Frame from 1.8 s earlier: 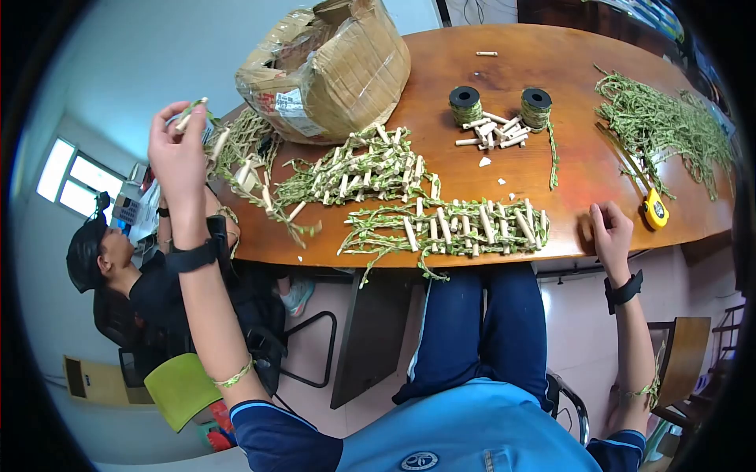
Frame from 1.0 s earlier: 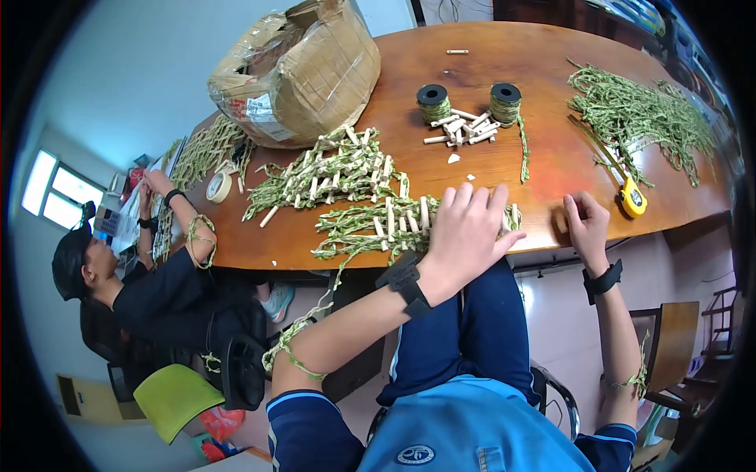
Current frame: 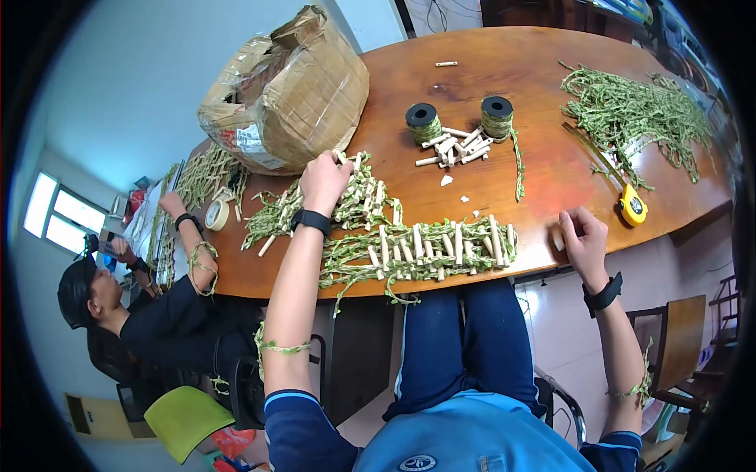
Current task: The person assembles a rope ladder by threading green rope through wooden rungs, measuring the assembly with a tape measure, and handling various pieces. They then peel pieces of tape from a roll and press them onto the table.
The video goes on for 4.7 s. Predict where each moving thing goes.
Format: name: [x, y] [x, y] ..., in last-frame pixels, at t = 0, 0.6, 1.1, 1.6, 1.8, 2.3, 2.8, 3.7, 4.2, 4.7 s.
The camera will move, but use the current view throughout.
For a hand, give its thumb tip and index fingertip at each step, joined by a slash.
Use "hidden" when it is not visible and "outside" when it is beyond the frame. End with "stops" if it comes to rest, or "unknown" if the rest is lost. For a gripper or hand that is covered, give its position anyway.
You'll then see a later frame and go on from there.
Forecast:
green rope ladder with wooden rungs: hidden hidden [316, 183] [311, 189] [311, 181] [305, 172] [246, 163] [195, 186] [230, 205] [241, 220]
left hand: [348, 164]/[334, 161] [359, 156]/[349, 150] [313, 155]/[309, 160] [364, 169]/[380, 159] [363, 163]/[367, 154] [295, 127]/[289, 127] [201, 109]/[195, 112] [125, 132]/[124, 125] [158, 157]/[155, 144] [88, 181]/[91, 145]
right hand: [563, 212]/[567, 223] [563, 214]/[567, 224] [563, 213]/[567, 224] [562, 214]/[565, 222] [562, 214]/[565, 222] [563, 213]/[568, 224] [563, 212]/[569, 224] [563, 211]/[570, 224] [562, 211]/[569, 224] [470, 287]/[481, 251]

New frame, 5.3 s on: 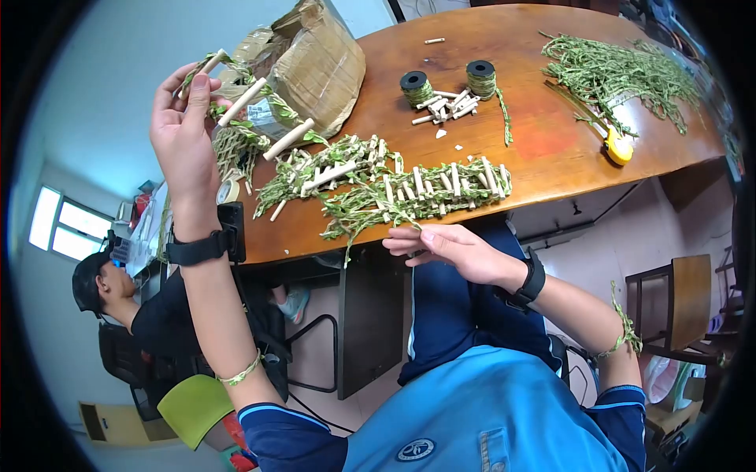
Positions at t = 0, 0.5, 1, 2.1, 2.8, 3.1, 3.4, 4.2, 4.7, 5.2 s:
green rope ladder with wooden rungs: [289, 139] [249, 151] [406, 189] [421, 190] stops
green rope ladder with wooden rungs: hidden hidden [319, 160] [301, 168] [277, 163] [264, 151] [302, 176] [317, 192] [238, 171] [233, 167]
left hand: [197, 77]/[198, 66] [183, 97]/[176, 88] [502, 169]/[487, 148] [283, 161]/[281, 159] [241, 150]/[250, 156] [223, 140]/[237, 141] [277, 173]/[277, 176] [324, 197]/[316, 195] [182, 147]/[185, 136] [152, 138]/[155, 129]
right hand: [423, 231]/[389, 229] [509, 162]/[488, 164] [561, 142]/[558, 144] [564, 142]/[561, 149] stops

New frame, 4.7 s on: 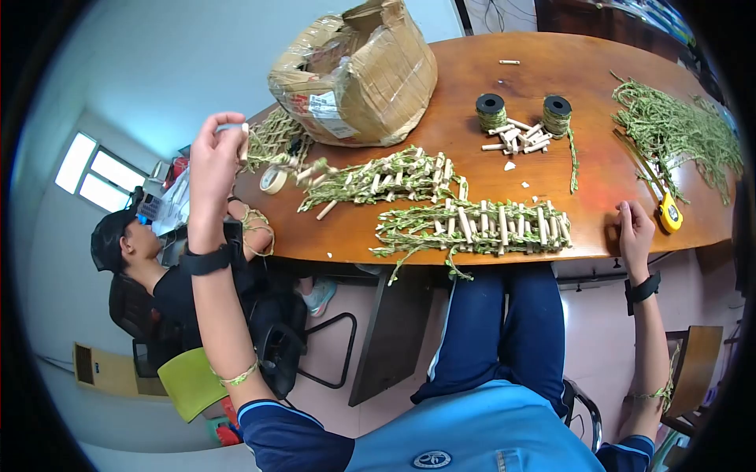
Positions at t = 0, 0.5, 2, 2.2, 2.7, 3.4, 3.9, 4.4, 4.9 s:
green rope ladder with wooden rungs: [302, 173] [301, 172] [480, 289] [477, 293] [397, 338] [465, 235] [466, 241] stops
green rope ladder with wooden rungs: hidden hidden hidden hidden hidden [393, 171] [408, 167] [362, 168] [270, 147]
left hand: [238, 131]/[242, 119] [205, 116]/[210, 106] [380, 177]/[370, 172] [389, 181]/[381, 179] [378, 165]/[378, 163] [381, 152]/[377, 148] [419, 150]/[414, 147] [367, 128]/[363, 135] [243, 108]/[243, 101]
right hand: [624, 202]/[620, 208] [624, 201]/[620, 209] [506, 293]/[508, 281] [498, 292]/[502, 287] [378, 298]/[373, 262] [525, 207]/[530, 193] [607, 214]/[608, 212] [608, 209]/[611, 209] [609, 207]/[612, 208]

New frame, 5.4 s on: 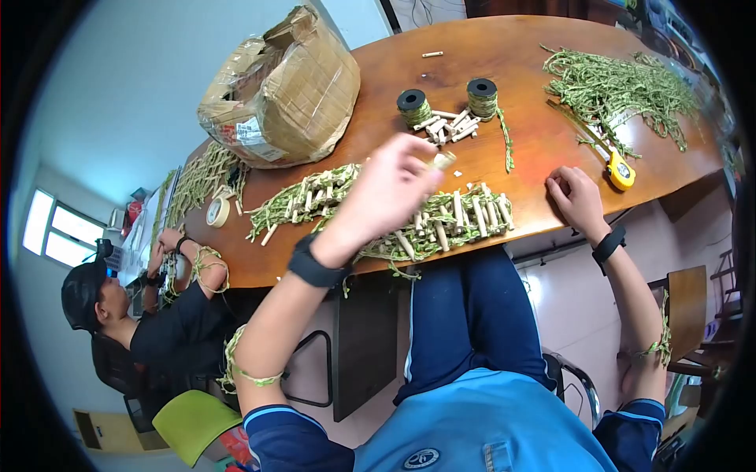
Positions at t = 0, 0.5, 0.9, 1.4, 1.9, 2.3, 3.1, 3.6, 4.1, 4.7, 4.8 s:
green rope ladder with wooden rungs: [413, 195] [395, 203] [395, 203] [395, 203] [395, 203] [395, 203] [395, 203] [395, 203] [395, 203] hidden hidden
green rope ladder with wooden rungs: hidden hidden hidden [329, 191] [328, 187] [320, 183] [207, 188] [326, 185] [179, 199] [422, 179] [455, 179]
left hand: [438, 172]/[431, 153] [351, 169]/[343, 167] [347, 194]/[357, 170] [338, 209]/[342, 164] [340, 198]/[337, 157] [341, 162]/[330, 153] [148, 157]/[153, 151] [295, 144]/[294, 140] [111, 167]/[112, 166] [397, 151]/[389, 145] [436, 166]/[423, 159]

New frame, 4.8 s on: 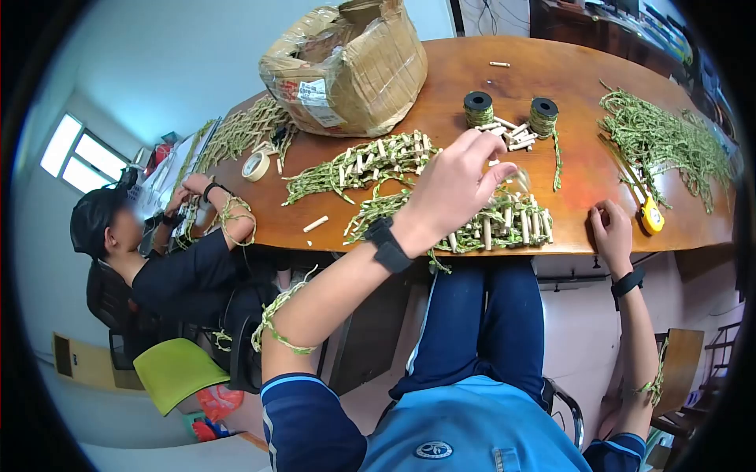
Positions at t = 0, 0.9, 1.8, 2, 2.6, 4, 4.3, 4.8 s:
green rope ladder with wooden rungs: [502, 186] [470, 202] stops
green rope ladder with wooden rungs: hidden [368, 160] [380, 155] [384, 148] [333, 134] [235, 104] [238, 112] [240, 139]
left hand: [508, 164]/[496, 155] [309, 182]/[296, 186] [420, 137]/[406, 139] [405, 126]/[396, 133] [292, 96]/[293, 102] [167, 47]/[164, 47] [173, 60]/[171, 58] [184, 97]/[181, 92]

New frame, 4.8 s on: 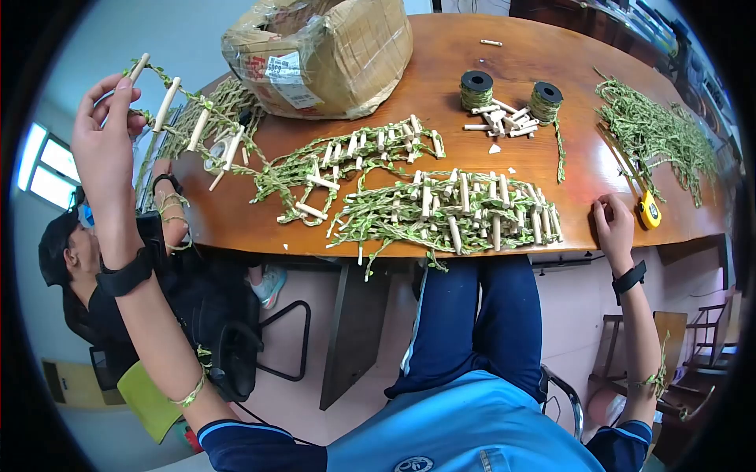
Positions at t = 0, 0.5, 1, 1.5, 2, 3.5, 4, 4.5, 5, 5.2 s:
green rope ladder with wooden rungs: [198, 130] [234, 132] [435, 129] [435, 188] stops
green rope ladder with wooden rungs: [320, 177] [320, 177] [320, 177] [320, 177] [322, 178] [337, 166] [338, 168] [315, 169] [277, 171] [256, 152]
left hand: [125, 83]/[124, 78] [176, 61]/[174, 54] [494, 123]/[484, 105] [294, 150]/[294, 146] [315, 166]/[303, 164] [287, 192]/[278, 186] [306, 202]/[306, 183] [275, 178]/[273, 173] [223, 127]/[226, 115] [188, 93]/[197, 89]

